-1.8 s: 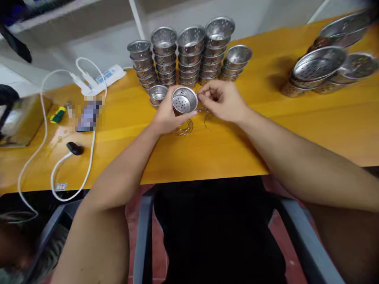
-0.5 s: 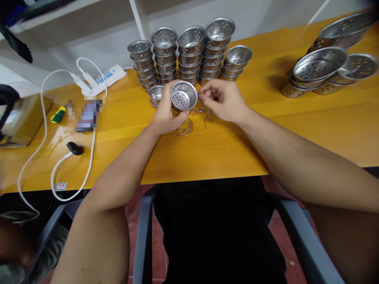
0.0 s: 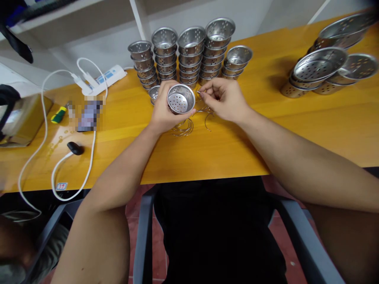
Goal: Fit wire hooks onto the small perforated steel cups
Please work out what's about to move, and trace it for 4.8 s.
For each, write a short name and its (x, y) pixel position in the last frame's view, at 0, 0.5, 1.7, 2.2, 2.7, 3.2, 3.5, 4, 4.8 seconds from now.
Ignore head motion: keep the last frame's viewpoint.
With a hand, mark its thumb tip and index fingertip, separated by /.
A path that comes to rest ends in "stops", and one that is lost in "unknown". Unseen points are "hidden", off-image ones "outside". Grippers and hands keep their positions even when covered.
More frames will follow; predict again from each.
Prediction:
small perforated steel cup: (181, 100) (183, 99) (187, 102) (187, 103) (188, 103) (188, 103) (188, 105) (184, 104) (185, 105)
thin curved wire hook: (197, 92) (198, 87) (195, 93) (196, 93) (195, 93) (196, 94) (194, 95) (194, 101) (191, 107)
left hand: (193, 116)/(181, 87) (191, 113)/(180, 87) (198, 121)/(187, 88) (198, 121)/(187, 90) (199, 121)/(186, 92) (200, 119)/(188, 92) (201, 118)/(189, 95) (190, 104)/(190, 99) (196, 118)/(190, 97)
right hand: (194, 96)/(199, 95) (197, 90)/(199, 89) (187, 94)/(194, 96) (187, 95)/(193, 96) (188, 94)/(192, 95) (188, 94)/(193, 95) (187, 96)/(191, 95) (195, 105)/(196, 102) (191, 111)/(195, 107)

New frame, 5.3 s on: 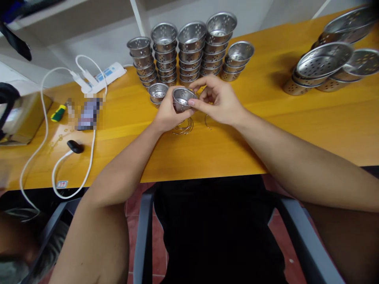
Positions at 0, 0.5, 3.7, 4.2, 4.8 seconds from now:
small perforated steel cup: (184, 100) (185, 99) hidden outside outside
small perforated steel cup: (158, 92) (158, 92) (158, 92) (149, 90) (167, 85)
left hand: (194, 111)/(185, 90) (194, 114)/(184, 87) (174, 89)/(168, 85) (157, 90)/(137, 84) (178, 96)/(156, 69)
right hand: (186, 107)/(189, 93) (184, 116)/(183, 106) unknown

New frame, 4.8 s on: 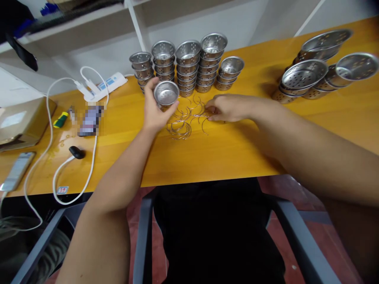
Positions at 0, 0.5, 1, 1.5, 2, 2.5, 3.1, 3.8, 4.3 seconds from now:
small perforated steel cup: (166, 95) (178, 104) (181, 110) (184, 112) (187, 117) (186, 113) (177, 108) (179, 108) (183, 107)
thin curved wire hook: hidden (194, 114) (198, 96) (199, 97) (194, 104) (194, 102) (192, 95) stops
left hand: (177, 104)/(157, 80) (186, 117)/(173, 89) (189, 126)/(184, 100) (193, 128)/(187, 102) (194, 133)/(192, 107) (194, 128)/(188, 103) (191, 120)/(178, 97) (191, 121)/(180, 98) (191, 120)/(183, 95)
right hand: (208, 119)/(208, 117) (198, 114)/(197, 115) (194, 96)/(199, 97) (196, 94)/(200, 98) (189, 103)/(189, 104) (190, 102)/(192, 105) (191, 95)/(193, 96) (192, 95)/(192, 95) (191, 98)/(193, 98)

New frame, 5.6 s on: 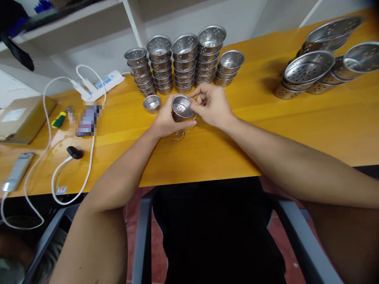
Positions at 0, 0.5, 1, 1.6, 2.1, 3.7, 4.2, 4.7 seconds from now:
thin curved wire hook: (189, 99) (188, 101) (186, 111) (186, 113) (183, 106) hidden hidden hidden
left hand: (194, 126)/(185, 98) (194, 124)/(185, 99) (192, 125)/(187, 105) (195, 124)/(186, 105) (191, 116)/(180, 92) (186, 114)/(183, 93) (175, 102)/(160, 81) (162, 109)/(149, 93)
right hand: (180, 104)/(189, 102) (179, 102)/(186, 102) (184, 111)/(191, 107) (181, 112)/(191, 108) (180, 111)/(186, 99) unknown

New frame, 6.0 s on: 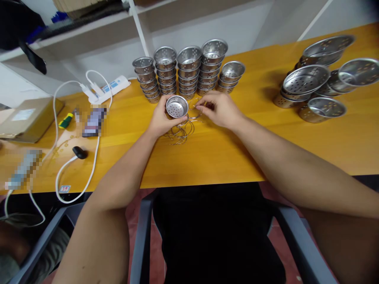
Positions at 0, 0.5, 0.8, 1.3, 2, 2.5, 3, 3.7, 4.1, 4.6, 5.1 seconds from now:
small perforated steel cup: (176, 108) (175, 108) (173, 106) (174, 107) (184, 111) (187, 114) (187, 113) (184, 113) (184, 113) (182, 110) (179, 105)
thin curved wire hook: (196, 113) (200, 100) (197, 104) (197, 103) (193, 103) (192, 105) (192, 105) (189, 113) (188, 114) (185, 112) hidden
left hand: (187, 120)/(175, 98) (188, 120)/(176, 98) (185, 120)/(173, 95) (184, 119)/(173, 96) (192, 123)/(183, 100) (197, 131)/(187, 102) (197, 131)/(187, 103) (193, 126)/(188, 106) (193, 126)/(188, 105) (192, 123)/(186, 100) (188, 117)/(177, 90)
right hand: (194, 107)/(194, 109) (196, 95)/(196, 97) (192, 102)/(195, 101) (194, 101)/(195, 99) (184, 106)/(192, 105) (183, 106)/(191, 107) (183, 107)/(191, 107) (186, 115)/(192, 111) (185, 114)/(192, 111) (186, 119)/(188, 105) (183, 121)/(181, 105)

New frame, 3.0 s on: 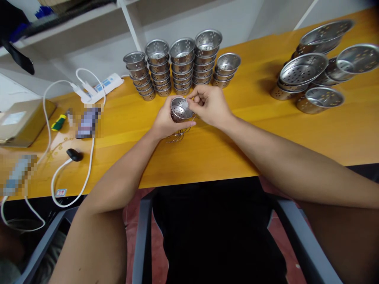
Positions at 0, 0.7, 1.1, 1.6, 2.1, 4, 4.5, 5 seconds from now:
small perforated steel cup: (182, 110) (178, 110) (179, 109) (177, 107) (173, 102) hidden (335, 92) (335, 92)
thin curved wire hook: (187, 101) (183, 110) (183, 111) (180, 109) hidden hidden hidden hidden
left hand: (194, 128)/(182, 100) (188, 124)/(184, 102) (189, 123)/(183, 102) (187, 120)/(181, 97) (183, 114)/(171, 87) (183, 116)/(180, 101) stops
right hand: (177, 103)/(186, 103) (180, 111)/(187, 108) (179, 111)/(187, 108) (181, 116)/(183, 101) (178, 118)/(176, 102) unknown

